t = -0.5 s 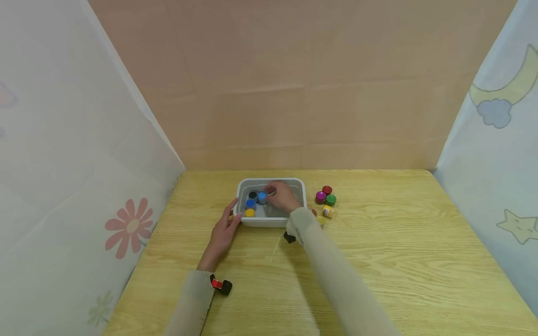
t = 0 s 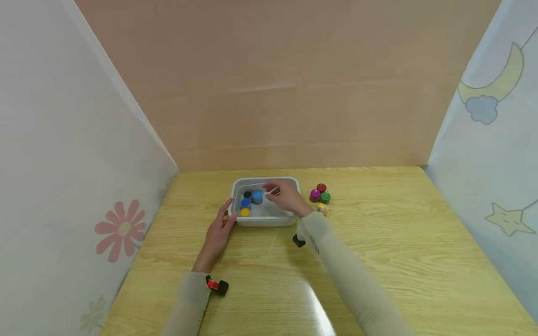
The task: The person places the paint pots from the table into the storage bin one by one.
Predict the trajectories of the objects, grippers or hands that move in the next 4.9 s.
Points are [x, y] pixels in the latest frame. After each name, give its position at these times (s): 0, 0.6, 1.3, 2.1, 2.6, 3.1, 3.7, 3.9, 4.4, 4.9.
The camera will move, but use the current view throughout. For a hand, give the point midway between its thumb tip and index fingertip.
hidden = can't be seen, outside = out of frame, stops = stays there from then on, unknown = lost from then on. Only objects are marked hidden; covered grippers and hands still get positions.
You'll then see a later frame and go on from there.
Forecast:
orange-yellow paint pot: [323, 208] [323, 208] [323, 208] [321, 209] [325, 203] [314, 195] [296, 194] [288, 193] [273, 194] [262, 198]
right hand: [267, 192] [305, 191] [333, 205] [329, 210] [332, 206] [323, 197] [302, 194] [294, 194] [277, 193] [265, 198]

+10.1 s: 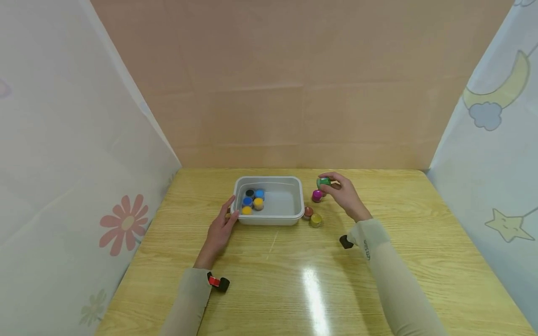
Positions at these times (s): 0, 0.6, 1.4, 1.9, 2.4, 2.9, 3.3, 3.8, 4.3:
green paint pot: [324, 183] [322, 182] [301, 187] [283, 193] [272, 198] [267, 203] [264, 206] [260, 209] [259, 210]
right hand: [324, 181] [320, 182] [303, 186] [284, 192] [273, 198] [267, 205] [264, 208] [262, 212] [261, 213]

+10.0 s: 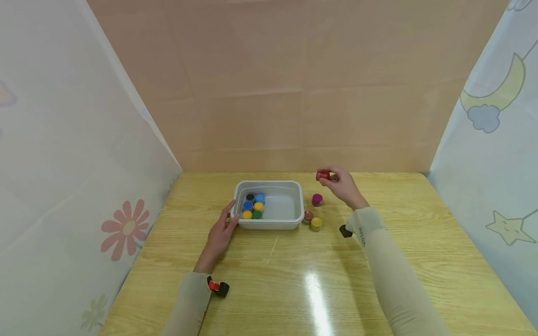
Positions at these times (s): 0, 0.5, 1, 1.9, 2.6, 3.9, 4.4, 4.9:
red paint pot: [323, 175] [321, 176] [320, 178] [306, 180] [293, 181] [275, 187] [273, 191] [273, 194]
right hand: [324, 175] [321, 176] [319, 176] [308, 180] [293, 181] [274, 187] [272, 192] [272, 195]

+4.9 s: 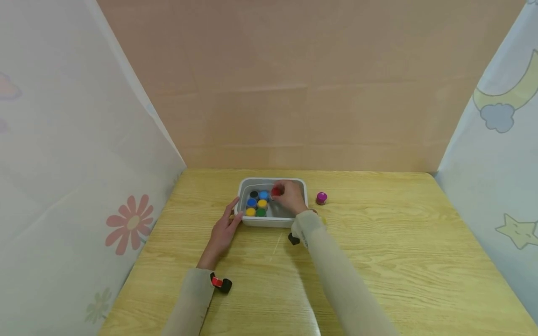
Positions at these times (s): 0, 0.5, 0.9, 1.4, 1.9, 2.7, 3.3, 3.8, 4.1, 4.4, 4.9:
magenta paint pot: [321, 198] [321, 198] [321, 198] [321, 198] [321, 198] [321, 198] [322, 198] [322, 195] [320, 191] [319, 185] [313, 179]
right hand: [276, 194] [276, 197] [275, 197] [276, 195] [290, 179] [323, 192] [323, 199] [324, 196] [322, 191] [319, 185] [314, 176]

